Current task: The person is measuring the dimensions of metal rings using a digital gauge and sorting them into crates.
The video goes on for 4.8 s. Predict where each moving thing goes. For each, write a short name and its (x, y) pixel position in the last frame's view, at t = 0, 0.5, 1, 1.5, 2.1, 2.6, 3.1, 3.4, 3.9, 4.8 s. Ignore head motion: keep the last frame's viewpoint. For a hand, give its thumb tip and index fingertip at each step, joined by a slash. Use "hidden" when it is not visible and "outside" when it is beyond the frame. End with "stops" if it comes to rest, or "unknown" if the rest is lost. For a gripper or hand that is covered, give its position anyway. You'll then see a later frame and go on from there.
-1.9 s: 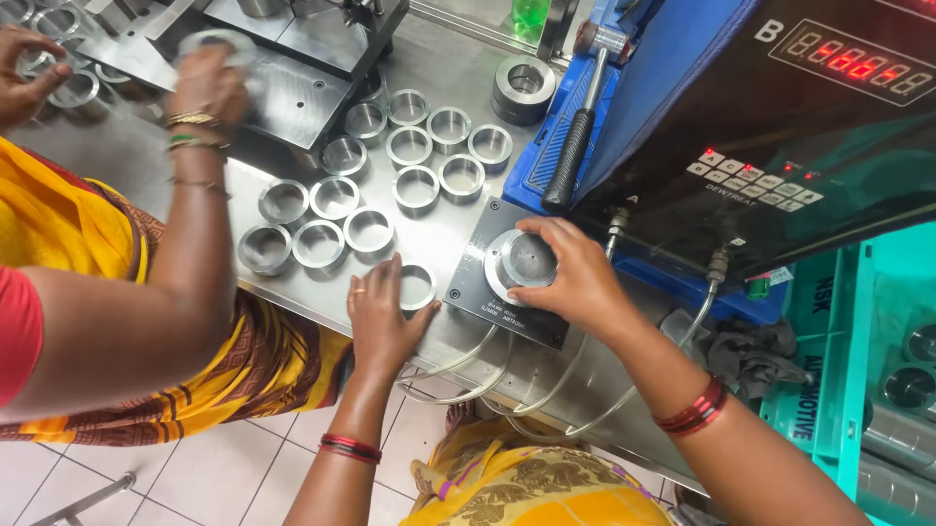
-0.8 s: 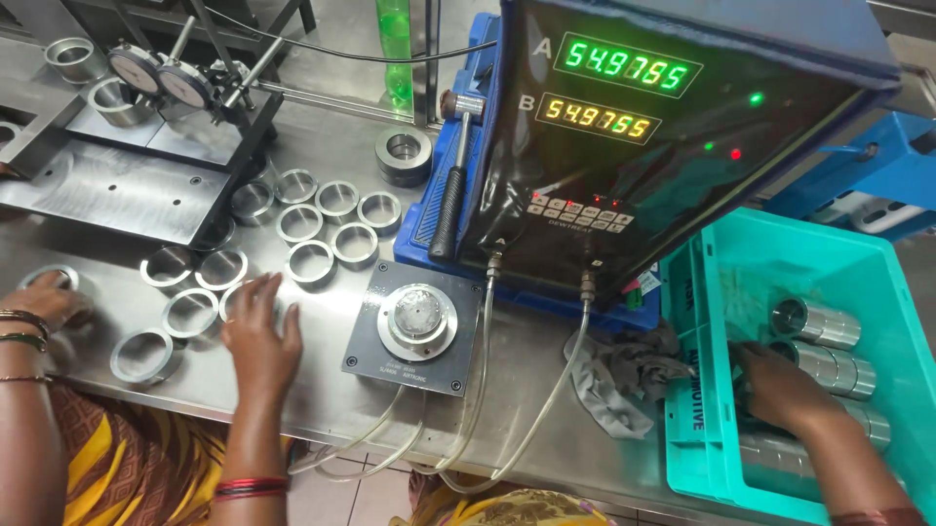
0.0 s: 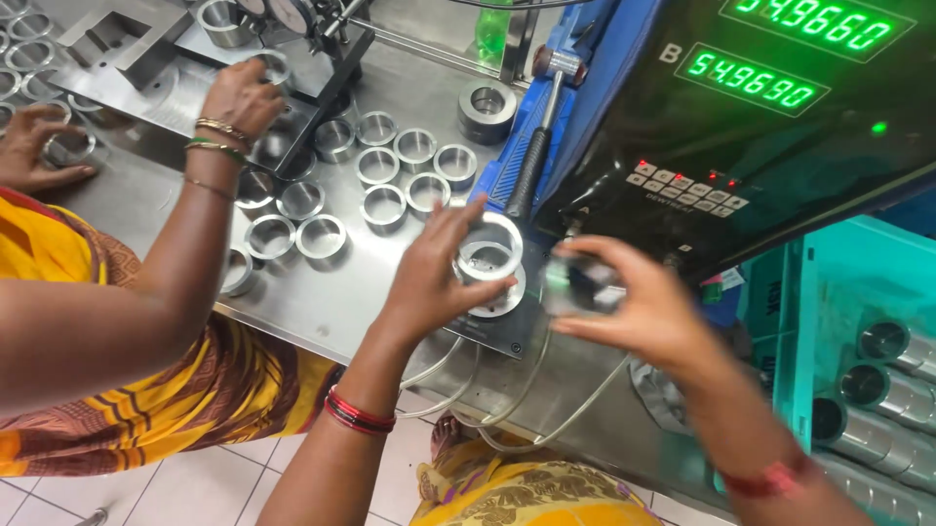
steel ring: (487, 248) (360, 296) (333, 261) (315, 250) stops
steel ring: (582, 285) (485, 271) (488, 271) (488, 271) (491, 269) (489, 274) (484, 251) (384, 255) (382, 289) (363, 245)
steel ring: hidden hidden (866, 387) (833, 387) outside (881, 377) (599, 295) (501, 272) stops
left hand: (514, 285)/(490, 201) (390, 304)/(339, 263) (356, 279)/(319, 233) (402, 235)/(396, 218) (540, 306)/(499, 220) (492, 310)/(512, 223) (515, 288)/(506, 200) (414, 275)/(366, 208) (411, 314)/(382, 255) (456, 257)/(437, 228)
right hand: (559, 331)/(566, 251) (462, 303)/(477, 241) (857, 407)/(857, 362) (843, 416)/(832, 355) (911, 397)/outside (861, 404)/(894, 334) (593, 337)/(604, 258) (485, 301)/(498, 234) (540, 315)/(553, 240) (860, 381)/(849, 340)

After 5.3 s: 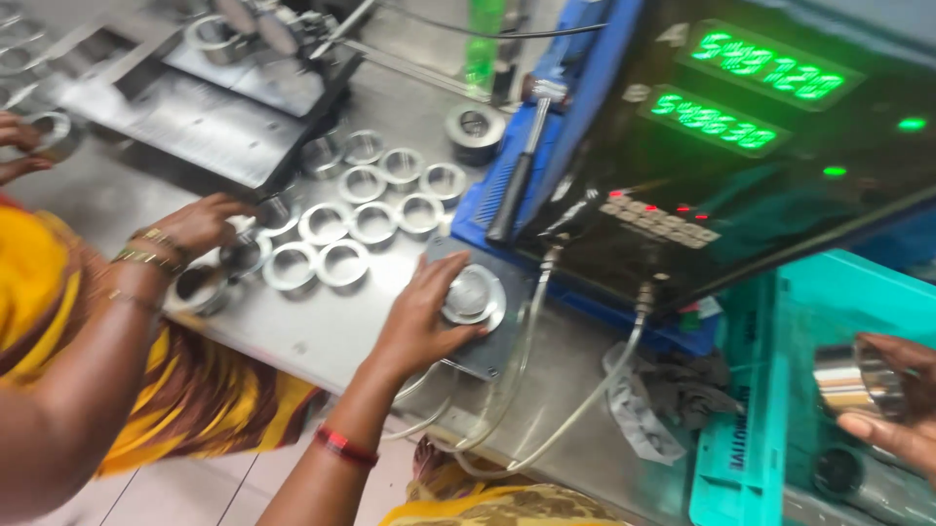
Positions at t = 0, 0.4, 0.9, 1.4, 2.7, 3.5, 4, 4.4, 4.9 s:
steel ring: (468, 294) (401, 266) (313, 322) (273, 265) (231, 239) stops
steel ring: (857, 381) (497, 297) (466, 295) (462, 292) (427, 260) (318, 268) (260, 272) (248, 272) (248, 272)
steel ring: hidden hidden hidden hidden (535, 307) (462, 297) (462, 297) (462, 297) (465, 287)
steel ring: hidden hidden hidden hidden hidden hidden (801, 496) (799, 462) (615, 331)
left hand: (480, 328)/(462, 251) (428, 303)/(381, 224) (344, 335)/(297, 290) (303, 284)/(267, 247) (448, 295)/(403, 223) (353, 280)/(325, 274) (310, 251)/(279, 239) (407, 265)/(388, 228) (478, 320)/(440, 214)
right hand: (845, 419)/(866, 346) (472, 341)/(479, 266) (442, 340)/(456, 260) (799, 478)/(792, 430) (515, 353)/(522, 275) (555, 352)/(567, 284) outside/(794, 460) (787, 485)/(791, 455) (609, 382)/(609, 296)

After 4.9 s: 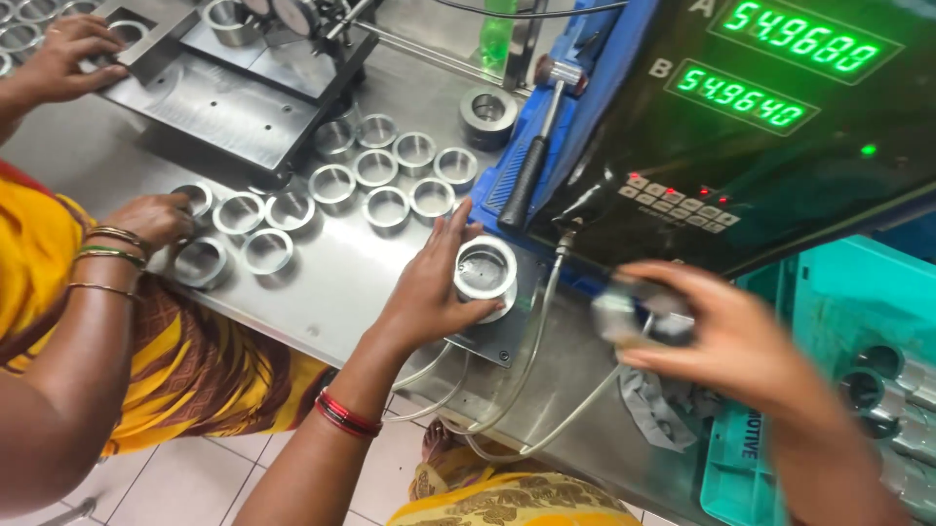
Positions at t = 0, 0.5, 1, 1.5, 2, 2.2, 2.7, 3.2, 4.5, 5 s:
steel ring: (484, 269) (346, 283) (369, 252) (306, 217) stops
steel ring: (638, 314) (474, 276) (481, 281) (481, 281) (481, 281) (481, 280) (368, 259) (360, 288) (333, 233) (333, 233)
steel ring: hidden hidden (826, 504) (821, 499) (826, 464) (879, 409) (480, 267) (466, 274) (495, 278) (480, 264)
steel ring: hidden hidden hidden hidden hidden hidden hidden hidden (893, 458) (625, 306)
left hand: (498, 301)/(462, 192) (378, 297)/(310, 239) (399, 254)/(380, 229) (445, 284)/(431, 226) (476, 286)/(452, 231) (501, 313)/(475, 229) (405, 279)/(349, 218) (392, 309)/(348, 250) (519, 328)/(471, 226) (504, 299)/(478, 212)
right hand: (632, 364)/(632, 278) (457, 313)/(464, 241) (514, 343)/(531, 251) outside/(801, 475) (840, 495)/(830, 449) (849, 451)/(865, 369) (471, 307)/(478, 232) (489, 319)/(501, 241) (877, 487)/(894, 428) (619, 353)/(619, 273)

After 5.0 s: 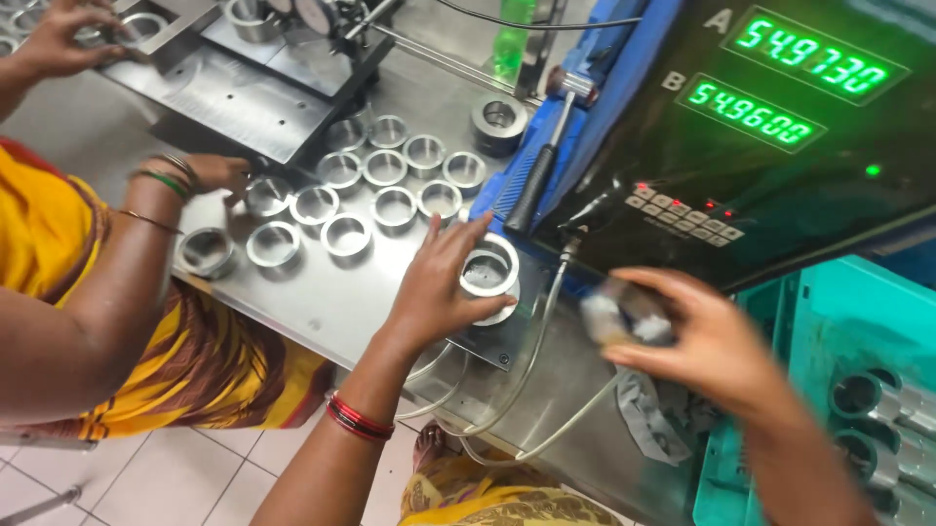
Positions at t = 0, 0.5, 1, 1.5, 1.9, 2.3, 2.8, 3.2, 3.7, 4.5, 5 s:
steel ring: (486, 266) (356, 298) (359, 280) (314, 248) (283, 232) stops
steel ring: (626, 317) (481, 284) (476, 284) (482, 286) (482, 286) (482, 286) (486, 284) (468, 260) (357, 286) (347, 231) (347, 231)
steel ring: hidden hidden hidden hidden hidden (849, 472) (900, 431) (535, 303) (468, 288) (500, 291) (498, 288)
steel ring: hidden hidden hidden hidden hidden hidden hidden hidden hidden (871, 400) (898, 399)
left hand: (508, 302)/(487, 215) (388, 311)/(340, 259) (390, 300)/(346, 238) (352, 275)/(319, 209) (382, 240)/(366, 215) (447, 267)/(435, 240) (495, 326)/(481, 243) (479, 302)/(460, 217) (381, 305)/(346, 256) (493, 328)/(479, 243) (507, 311)/(476, 239)
right hand: (619, 361)/(623, 282) (458, 317)/(468, 245) (475, 321)/(477, 250) (846, 485)/(861, 435) (856, 470)/(863, 427) (845, 465)/(864, 436) (899, 447)/(876, 409) (521, 351)/(524, 265) (465, 327)/(469, 251) (884, 412)/(871, 376) (877, 426)/(908, 376)

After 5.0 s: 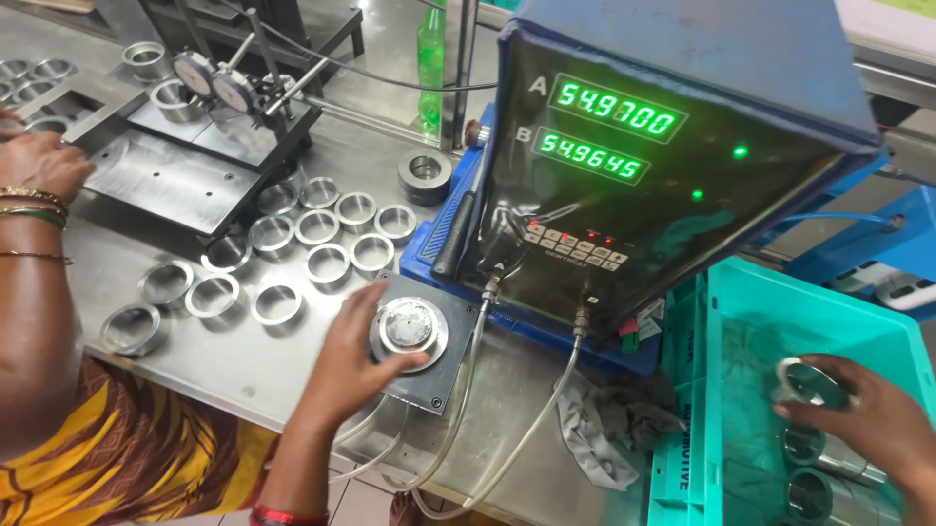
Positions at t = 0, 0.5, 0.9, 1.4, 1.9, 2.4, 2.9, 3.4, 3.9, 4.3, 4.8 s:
steel ring: (408, 326) (388, 304) (294, 356) (289, 326) (275, 311) (159, 315) stops
steel ring: (812, 389) (490, 335) (412, 324) (408, 331) (408, 331) (412, 326) (404, 325) (267, 359) (267, 352) (260, 313) (260, 313)
steel ring: hidden hidden hidden hidden (806, 372) (836, 382) (584, 378) (412, 321) (406, 332) stops
left hand: (417, 347)/(383, 282) (406, 338)/(370, 259) (321, 365)/(268, 321) (307, 340)/(275, 296) (305, 321)/(266, 267) (441, 366)/(395, 287) (427, 355)/(395, 276) (320, 366)/(260, 324) (316, 368)/(261, 333) (271, 347)/(254, 310) (344, 325)/(335, 294)
right hand: (787, 416)/(807, 366) (465, 387)/(460, 307) (383, 361)/(384, 292) (719, 360)/(708, 338) (813, 397)/(802, 357) (819, 406)/(837, 357) (562, 424)/(554, 349) (383, 359)/(387, 289) (399, 377)/(403, 295) (821, 454)/(808, 416) (825, 438)/(806, 401)

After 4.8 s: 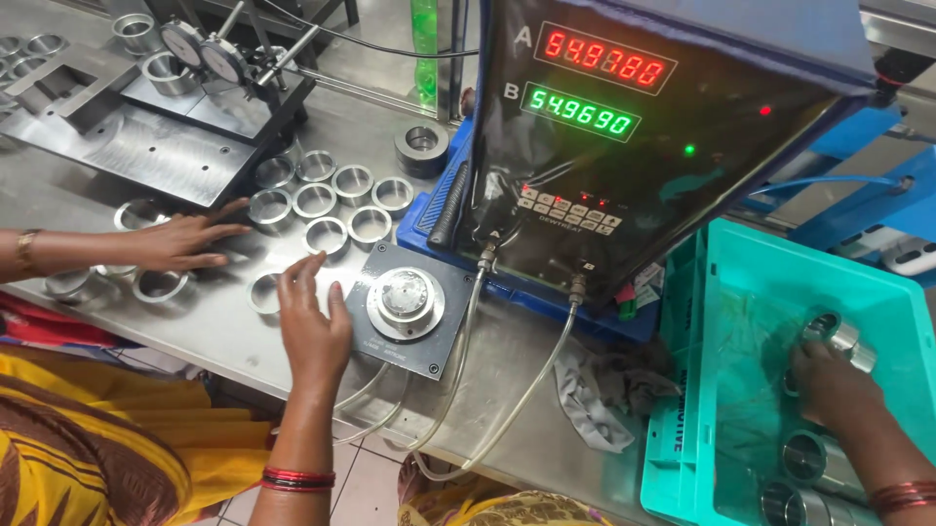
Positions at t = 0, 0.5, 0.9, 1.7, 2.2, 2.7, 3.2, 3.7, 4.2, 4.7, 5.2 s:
steel ring: (405, 298) (402, 295) (373, 271) (276, 311) (249, 275) stops
steel ring: (804, 373) (826, 370) (470, 299) (404, 299) (404, 299) (404, 299) (400, 289) (268, 334) (262, 316) (220, 283) (220, 283)
steel ring: hidden hidden hidden hidden (822, 335) (815, 336) (594, 332) (394, 295) stops
steel ring: hidden hidden hidden hidden hidden hidden hidden hidden hidden (841, 363) (821, 373)
left hand: (335, 287)/(324, 257) (425, 326)/(384, 257) (390, 299)/(351, 230) (301, 328)/(254, 290) (324, 297)/(313, 260) (397, 299)/(356, 252) (418, 315)/(368, 234) (301, 338)/(229, 305) (293, 326)/(239, 292) (278, 293)/(275, 265) (403, 323)/(359, 252)
right hand: (813, 396)/(796, 361) (798, 395)/(823, 339) (446, 345)/(438, 267) (493, 338)/(497, 279) (830, 341)/(839, 304) (803, 355)/(837, 321) (583, 379)/(563, 291) (370, 333)/(367, 264) (713, 354)/(709, 328) (827, 414)/(815, 382) (791, 401)/(817, 352)

